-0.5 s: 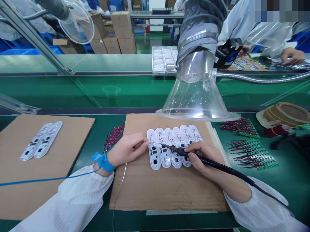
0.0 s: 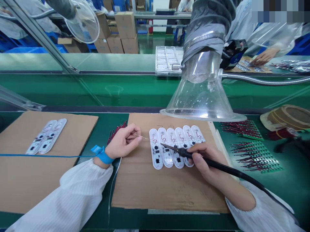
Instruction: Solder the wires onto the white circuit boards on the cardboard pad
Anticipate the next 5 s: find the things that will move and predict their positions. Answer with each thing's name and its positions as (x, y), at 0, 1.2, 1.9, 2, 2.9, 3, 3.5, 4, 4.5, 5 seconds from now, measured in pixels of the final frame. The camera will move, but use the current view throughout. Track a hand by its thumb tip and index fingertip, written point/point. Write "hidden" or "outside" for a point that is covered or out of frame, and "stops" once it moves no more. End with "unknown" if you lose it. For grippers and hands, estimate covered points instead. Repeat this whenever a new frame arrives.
black soldering iron: (193, 156) (185, 155) (199, 149) (202, 149) (260, 189) (266, 192) (262, 194) stops
thin silver solder wire: (120, 162) (120, 163) (125, 163) (130, 166) (159, 186) stops
left hand: (141, 138)/(138, 138) (141, 139)/(139, 142) (147, 140)/(147, 142) (153, 144)/(153, 147) (188, 150)/(185, 153) (189, 153)/(186, 156) (185, 154)/(184, 158) stops
right hand: (190, 154)/(188, 152) (181, 154)/(180, 153) (199, 153)/(191, 150) (198, 157)/(190, 155) (249, 185)/(257, 182) (259, 187)/(261, 186) (256, 185)/(251, 186) (258, 185)/(252, 186) (252, 185)/(248, 186) (255, 186)/(250, 186)

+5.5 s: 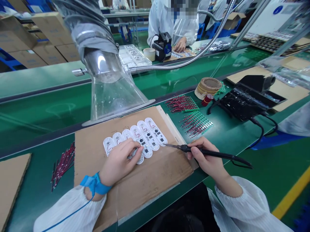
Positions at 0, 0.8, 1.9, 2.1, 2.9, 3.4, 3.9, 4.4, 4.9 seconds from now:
black soldering iron: (195, 150) (189, 151) (186, 152) (187, 152) (183, 156) (182, 157) stops
left hand: (140, 147)/(140, 151) (136, 144)/(137, 149) (137, 145)/(137, 151) (137, 145)/(138, 151) (134, 146)/(134, 153) (137, 146)/(137, 153) stops
right hand: (190, 147)/(190, 148) (184, 146)/(184, 149) (182, 148)/(182, 150) (183, 147)/(182, 150) (182, 150)/(179, 153) (178, 152)/(177, 157) (177, 152)/(176, 156) (178, 152)/(176, 155) (175, 153)/(175, 156)

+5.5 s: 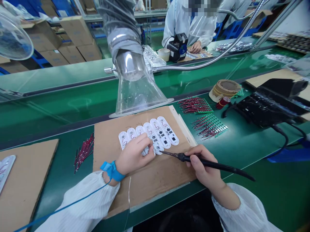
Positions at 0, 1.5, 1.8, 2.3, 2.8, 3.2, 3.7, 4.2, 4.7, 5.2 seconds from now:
black soldering iron: (193, 160) (191, 161) (192, 160) (193, 159) (186, 160) (185, 161) (184, 161) (183, 161) (182, 162) (176, 160)
thin silver solder wire: (130, 180) (110, 183) (110, 183) (109, 182) (108, 182) (108, 181) (108, 182) (108, 182) (108, 183) (101, 182)
left hand: (151, 145)/(150, 151) (127, 147)/(126, 150) (126, 146)/(125, 150) (126, 147)/(125, 151) (124, 147)/(123, 151) (125, 147)/(125, 151) (126, 148)/(126, 152) (126, 149)/(125, 153) (127, 150)/(127, 153) (117, 147)/(117, 151)
right hand: (188, 154)/(185, 155) (184, 156)/(186, 159) (186, 155)/(187, 158) (189, 155)/(189, 156) (181, 157)/(181, 158) (180, 158)/(180, 158) (179, 159)/(179, 158) (178, 161)/(178, 158) (177, 163)/(177, 160) (173, 157)/(172, 155)

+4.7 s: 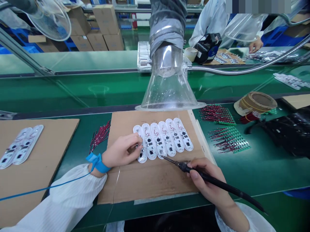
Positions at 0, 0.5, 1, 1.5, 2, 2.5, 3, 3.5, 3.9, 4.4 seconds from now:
black soldering iron: (194, 171) (189, 168) (187, 169) (186, 169) (185, 169) (185, 170) (181, 171) (177, 172) (176, 172) (174, 172)
thin silver solder wire: (119, 173) (113, 169) (113, 171) (113, 171) (113, 171) (113, 172) (109, 168) stops
left hand: (140, 145)/(140, 149) (131, 140)/(131, 144) (134, 143)/(133, 147) (135, 144)/(134, 147) (135, 144)/(134, 147) (135, 145)/(133, 149) (129, 143)/(127, 146) (131, 146)/(130, 148) stops
right hand: (188, 170)/(188, 167) (187, 164)/(186, 162) (184, 165)/(182, 165) (182, 166)/(181, 165) (182, 166)/(181, 165) (180, 167)/(179, 166) (178, 168)/(177, 167) (174, 169)/(173, 168) (171, 170)/(171, 168) (169, 172)/(169, 169)

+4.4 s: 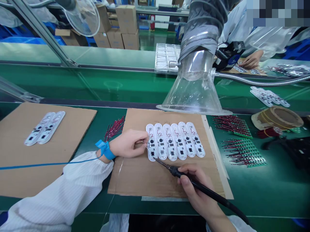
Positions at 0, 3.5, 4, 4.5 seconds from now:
black soldering iron: (185, 177) outside outside outside
thin silver solder wire: (122, 164) hidden hidden (149, 145)
right hand: (180, 176)/(179, 172) outside unknown

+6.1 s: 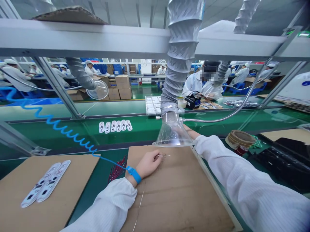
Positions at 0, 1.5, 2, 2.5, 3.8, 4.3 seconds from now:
small group of white circuit boards: hidden (172, 166) (177, 167) (174, 169) (180, 173) (186, 170)
small group of white circuit boards: hidden hidden hidden (145, 159) (167, 172) (166, 172)

